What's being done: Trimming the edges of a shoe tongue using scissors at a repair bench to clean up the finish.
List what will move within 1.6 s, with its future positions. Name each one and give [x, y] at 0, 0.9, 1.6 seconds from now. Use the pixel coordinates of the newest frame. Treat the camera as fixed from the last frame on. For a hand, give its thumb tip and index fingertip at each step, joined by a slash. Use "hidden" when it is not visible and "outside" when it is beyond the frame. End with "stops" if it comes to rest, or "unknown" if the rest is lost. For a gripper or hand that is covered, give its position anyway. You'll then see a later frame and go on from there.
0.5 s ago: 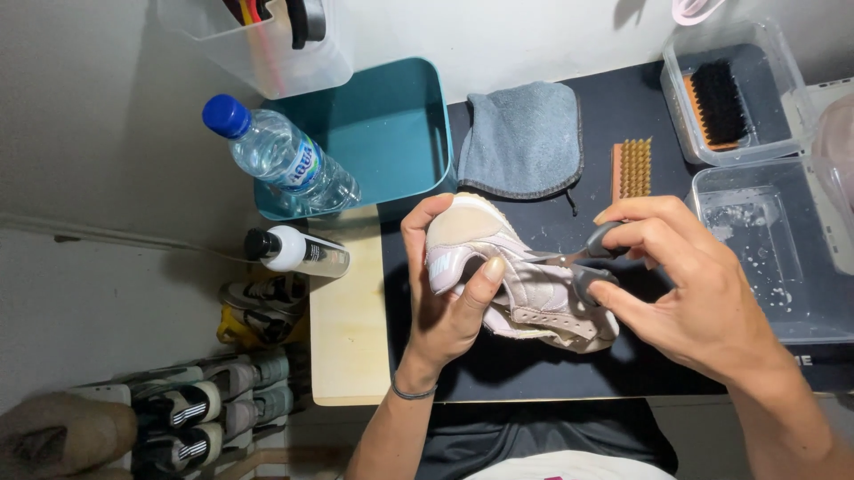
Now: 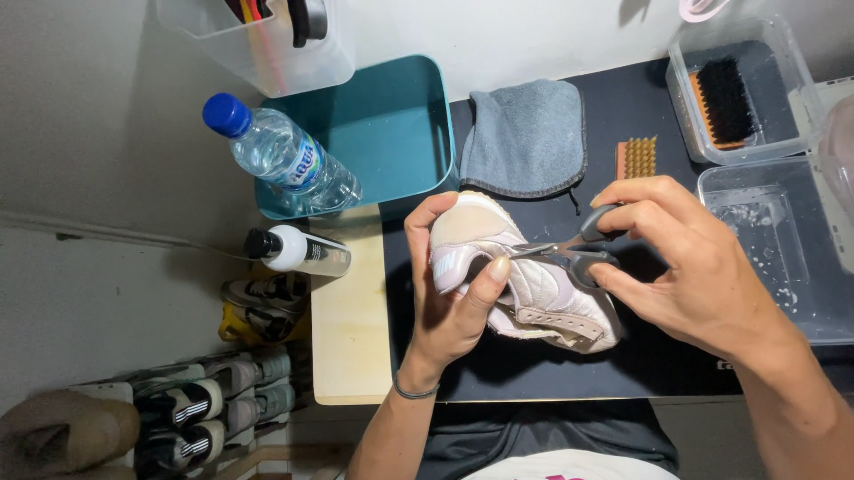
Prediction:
gray-handled scissors: [570, 248] [570, 245] [635, 246]
left hand: [502, 266]/[456, 202] [508, 268]/[458, 204] [478, 248]/[446, 205]
right hand: [594, 264]/[606, 231] [588, 255]/[610, 235] [624, 281]/[608, 277]

